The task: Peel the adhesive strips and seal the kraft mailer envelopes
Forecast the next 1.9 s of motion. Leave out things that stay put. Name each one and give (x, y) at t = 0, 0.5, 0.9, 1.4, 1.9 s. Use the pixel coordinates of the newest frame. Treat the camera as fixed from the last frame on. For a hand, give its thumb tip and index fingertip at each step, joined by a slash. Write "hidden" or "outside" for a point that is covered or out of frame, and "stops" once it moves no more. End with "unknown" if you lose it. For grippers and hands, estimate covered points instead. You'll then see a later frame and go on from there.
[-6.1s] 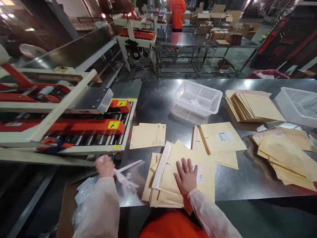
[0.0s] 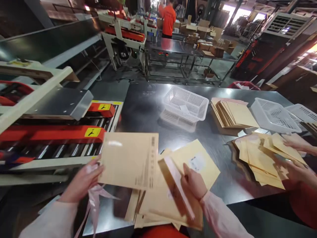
kraft mailer with shipping label: (191, 171) (185, 192) (177, 195) (170, 197) (172, 192)
small printed tan envelope: (130, 160) (138, 187) (150, 184) hidden hidden
bunch of peeled adhesive backing strips: (95, 198) outside outside (112, 181) (88, 210)
left hand: (107, 166)/(107, 158) (126, 190)/(129, 180) (148, 194)/(154, 193) (149, 160)/(151, 161) (84, 171)/(85, 170)
right hand: (187, 173)/(184, 165) (164, 188)/(164, 179) (156, 190)/(159, 177) (157, 188)/(162, 175) (160, 187)/(161, 176)

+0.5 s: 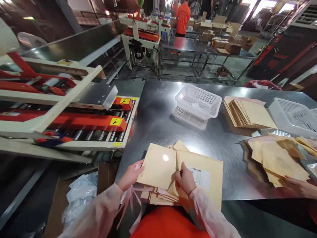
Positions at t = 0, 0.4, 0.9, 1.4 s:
kraft mailer with shipping label: (198, 177) (191, 178) (184, 179) (186, 175)
small printed tan envelope: (158, 166) (168, 166) hidden hidden
bunch of peeled adhesive backing strips: (129, 204) (145, 208) (135, 161) (119, 179)
left hand: (149, 167)/(149, 161) (165, 174)/(170, 174) (165, 147)/(166, 149) (116, 148)/(116, 148)
right hand: (179, 172)/(178, 165) (172, 172)/(174, 162) (173, 170)/(176, 161) (175, 170)/(175, 162)

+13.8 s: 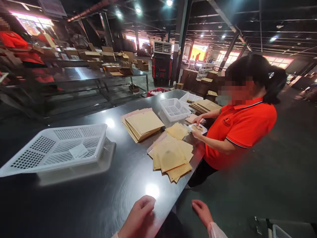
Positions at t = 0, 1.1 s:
stack of small tan envelopes: (171, 155) (173, 145)
left hand: (157, 200)/(154, 204) (163, 155)/(161, 155)

